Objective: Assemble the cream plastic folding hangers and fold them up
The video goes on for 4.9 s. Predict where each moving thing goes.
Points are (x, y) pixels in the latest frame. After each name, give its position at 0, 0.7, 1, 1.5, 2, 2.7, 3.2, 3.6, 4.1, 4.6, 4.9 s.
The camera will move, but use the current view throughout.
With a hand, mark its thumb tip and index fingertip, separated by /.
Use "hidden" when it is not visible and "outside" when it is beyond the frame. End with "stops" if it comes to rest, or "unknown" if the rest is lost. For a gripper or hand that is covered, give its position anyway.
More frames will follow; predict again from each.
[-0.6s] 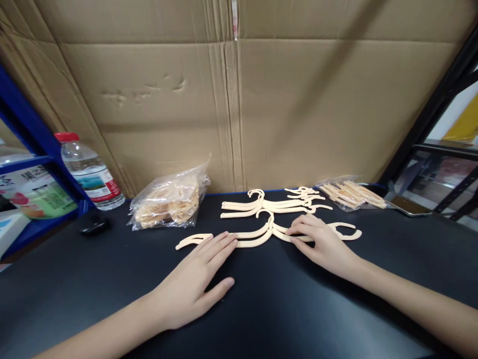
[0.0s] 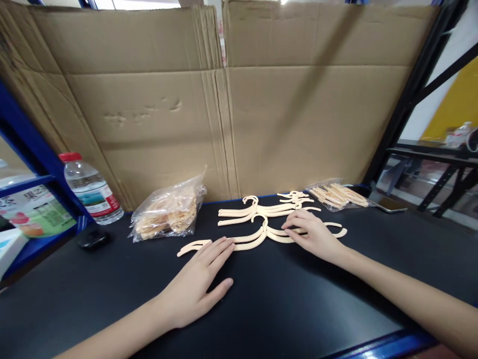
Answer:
cream hanger end clip: (295, 199) (295, 199) (295, 199) (295, 199) (295, 199) (291, 203) (291, 202) (292, 196) (242, 227) (209, 253) (205, 247)
left hand: (227, 278)/(238, 245) (229, 278)/(238, 246) (228, 276)/(238, 244) (228, 279)/(241, 248) (225, 281)/(239, 252) (225, 281)/(240, 256) (224, 281)/(240, 256) (224, 280)/(241, 256) (235, 262)/(238, 241) (229, 262)/(231, 263) (224, 253)/(225, 257)
right hand: (287, 228)/(285, 231) (299, 212)/(294, 214) (307, 202)/(300, 202) (313, 194)/(307, 196) (294, 189)/(295, 191) (280, 200)/(283, 200) (282, 202)/(284, 201) (287, 194)/(283, 194) (232, 209)/(234, 211) (248, 202)/(244, 202) (274, 209)/(271, 211)

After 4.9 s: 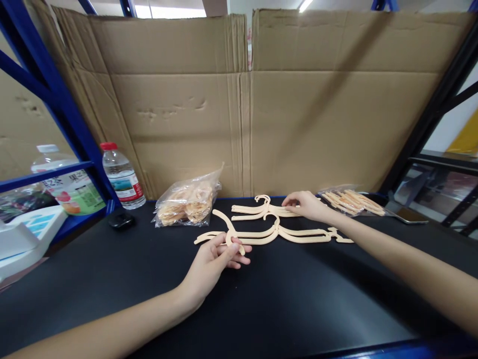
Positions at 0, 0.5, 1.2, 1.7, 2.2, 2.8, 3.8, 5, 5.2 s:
cream plastic hanger body: (267, 211) (266, 210) (295, 214) (298, 220) (296, 228) (294, 233) (289, 208) (285, 224) (285, 224)
cream hanger end clip: (231, 231) (223, 237) (216, 231) (218, 230) (217, 231) (218, 238) (220, 232) (235, 229) (235, 229)
left hand: (243, 241)/(243, 245) (245, 248)/(241, 242) (236, 235)/(231, 240) (236, 238)/(232, 240) (235, 242)/(230, 244) (239, 256)/(230, 254) (249, 263)/(253, 259) (254, 298)/(262, 243) (252, 290)/(258, 240)
right hand: (287, 207)/(284, 209) (281, 212)/(283, 213) (301, 224)/(293, 224) (303, 228)/(299, 231) (303, 232)/(297, 235) (301, 237)/(293, 238) (299, 229)/(294, 218) (292, 244)/(288, 222) (291, 244)/(290, 221)

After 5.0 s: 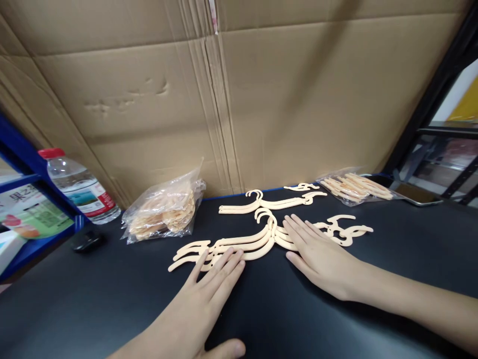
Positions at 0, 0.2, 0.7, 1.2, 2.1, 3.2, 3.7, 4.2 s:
left hand: (240, 340)/(246, 263) (238, 326)/(242, 258) (238, 320)/(243, 257) (238, 325)/(244, 258) (239, 323)/(245, 259) (242, 317)/(247, 252) (242, 315)/(248, 250) (231, 304)/(250, 265)
right hand: (287, 254)/(282, 224) (287, 254)/(285, 223) (287, 254)/(286, 223) (286, 254)/(286, 222) (287, 254)/(286, 221) (288, 252)/(286, 219) (288, 249)/(284, 216) (313, 176)/(307, 177)

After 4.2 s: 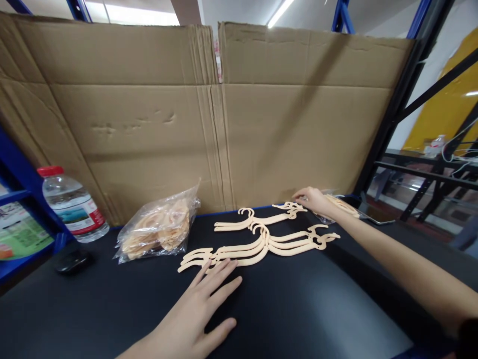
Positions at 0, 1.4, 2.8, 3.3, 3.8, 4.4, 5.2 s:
cream plastic hanger body: (251, 219) (251, 219) (251, 219) (251, 221) (264, 209) (283, 248) (285, 254)
cream hanger end clip: (287, 206) (285, 207) (225, 281) (212, 279) (199, 274) (193, 265) (201, 272)
left hand: (227, 317)/(244, 279) (227, 313)/(243, 280) (232, 298)/(241, 281) (220, 279)/(218, 287) (219, 276)/(218, 276) (213, 273)/(209, 275) (214, 287)/(209, 287)
right hand: (297, 198)/(292, 199) (281, 207)/(286, 207) (216, 271)/(217, 269) (262, 225)/(264, 228) (273, 221)/(275, 219) (285, 252)/(282, 259) (285, 258)/(277, 262)

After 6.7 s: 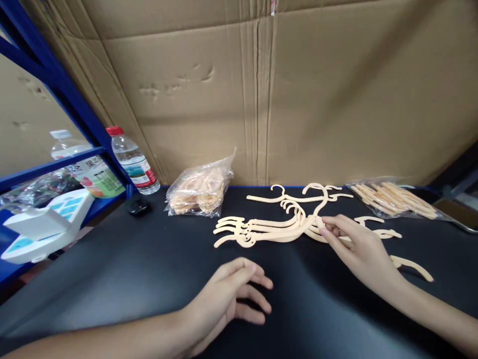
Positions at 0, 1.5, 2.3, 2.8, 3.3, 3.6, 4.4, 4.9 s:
cream plastic hanger body: (314, 217) (304, 231) stops
cream plastic hanger body: (283, 196) (283, 196) (283, 196) (283, 196) (283, 196) (283, 196) (293, 184) (305, 211)
cream hanger end clip: (327, 187) (327, 187) (327, 186) (323, 185) (269, 233) (255, 236) (241, 231) (230, 233)
left hand: (260, 263)/(266, 279) (264, 290)/(276, 245) (266, 303)/(294, 283) (266, 305)/(291, 285) (272, 269)/(276, 249) (266, 254)/(267, 261) (258, 249)/(254, 248) (253, 243)/(250, 245)
right hand: (323, 230)/(318, 229) (309, 240)/(307, 214) (325, 186)/(326, 186) (322, 184)/(320, 186) (271, 230)/(269, 234) (274, 206)/(268, 207) (318, 190)/(316, 190) (340, 228)/(330, 222)

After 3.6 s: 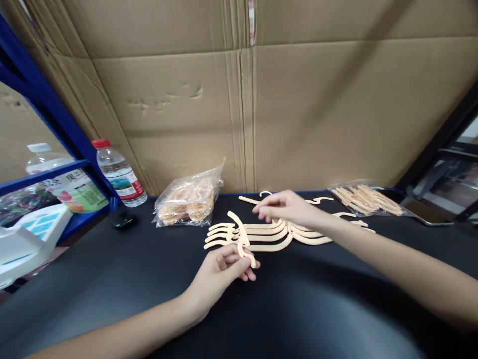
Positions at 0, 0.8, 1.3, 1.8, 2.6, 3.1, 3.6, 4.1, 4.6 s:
cream plastic hanger body: (271, 200) (278, 190) (289, 215) (304, 222) (307, 239) (302, 241) (295, 223) (291, 221) (290, 246)
cream hanger end clip: (227, 244) (227, 244) (227, 244) (227, 244) (227, 244) (227, 244) (227, 244) (227, 244) (229, 265)
cream hanger end clip: (243, 240) (229, 236) (219, 239) (214, 234) (220, 243) (214, 240) (210, 247) (226, 257) (221, 290)
left hand: (253, 257)/(254, 263) (246, 252)/(242, 252) (241, 247)/(239, 249) (235, 242)/(232, 245) (239, 258)/(231, 259) (237, 261)/(225, 258) (235, 247)/(226, 250) (264, 331)/(273, 328) (269, 355)/(284, 310)
right hand: (260, 211)/(255, 213) (299, 195)/(299, 195) (319, 228)/(311, 223) (320, 237)/(305, 229) (320, 244)/(308, 243) (319, 248)/(306, 245) (314, 244)/(303, 231) (310, 238)/(301, 231) (317, 252)/(315, 260)

